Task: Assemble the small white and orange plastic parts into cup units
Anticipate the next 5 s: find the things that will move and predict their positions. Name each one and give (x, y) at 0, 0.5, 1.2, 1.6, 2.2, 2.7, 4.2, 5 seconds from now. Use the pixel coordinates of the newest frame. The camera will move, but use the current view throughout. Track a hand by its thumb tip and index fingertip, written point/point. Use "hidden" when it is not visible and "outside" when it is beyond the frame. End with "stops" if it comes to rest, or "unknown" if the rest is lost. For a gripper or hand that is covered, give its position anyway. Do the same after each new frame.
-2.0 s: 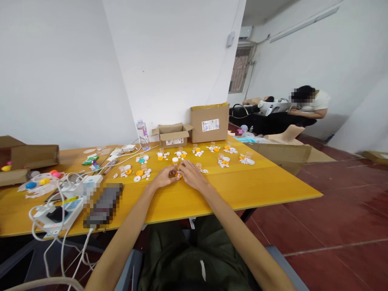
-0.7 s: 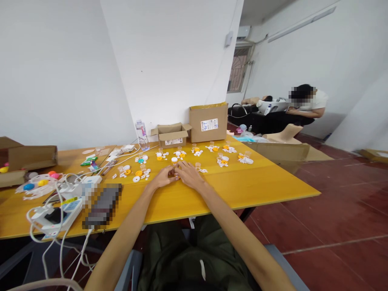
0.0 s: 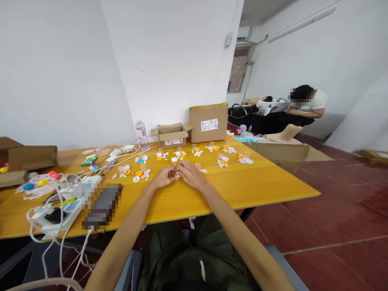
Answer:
right hand: (177, 172)/(176, 173) (177, 174)/(175, 176) (175, 174)/(175, 176) (175, 174)/(174, 175) (194, 161)/(191, 163) (191, 162)/(191, 165) (190, 167)/(185, 170) (186, 173)/(185, 174)

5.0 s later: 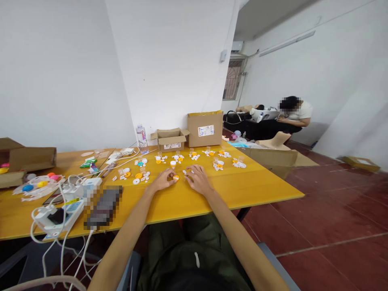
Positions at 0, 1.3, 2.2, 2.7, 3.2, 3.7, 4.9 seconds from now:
right hand: (184, 176)/(183, 177) (177, 176)/(173, 178) (179, 179)/(173, 178) (180, 174)/(176, 175) (182, 173)/(178, 174) (183, 173)/(179, 173) (187, 171)/(185, 172)

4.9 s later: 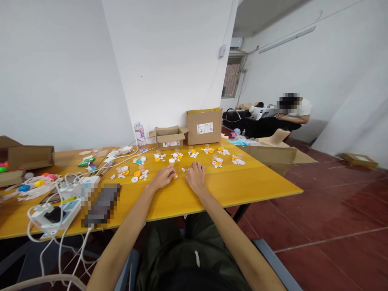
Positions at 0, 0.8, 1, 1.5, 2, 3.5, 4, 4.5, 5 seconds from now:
large white plastic disc: hidden (185, 170) (183, 169) (181, 170) (178, 173) stops
right hand: (186, 169)/(184, 170) (182, 169)/(181, 169) (181, 167)/(180, 169) (179, 169)/(179, 172) (177, 172)/(176, 174) (174, 177)/(173, 177) (174, 177)/(172, 176) (175, 178)/(172, 175) (188, 165)/(184, 162)

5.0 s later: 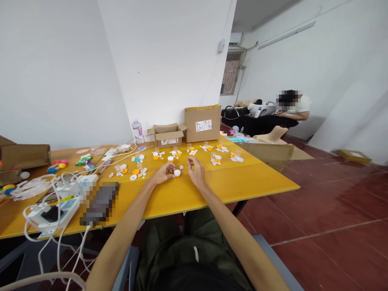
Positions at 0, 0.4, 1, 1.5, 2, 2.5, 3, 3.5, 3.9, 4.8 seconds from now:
left hand: (176, 177)/(175, 169) (177, 179)/(177, 169) (176, 175)/(176, 171) (174, 173)/(175, 169) (174, 173)/(176, 170) (175, 174)/(175, 170) (176, 173)/(177, 170) (178, 175)/(180, 168) (181, 175)/(184, 172) (182, 175)/(187, 169)
right hand: (186, 162)/(183, 160) (194, 165)/(192, 160) (188, 169)/(185, 161) (190, 169)/(188, 163) (189, 169)/(189, 164) (191, 170)/(192, 165) (193, 170)/(190, 165) (191, 160)/(187, 164) (188, 160)/(186, 165) (189, 165)/(184, 167)

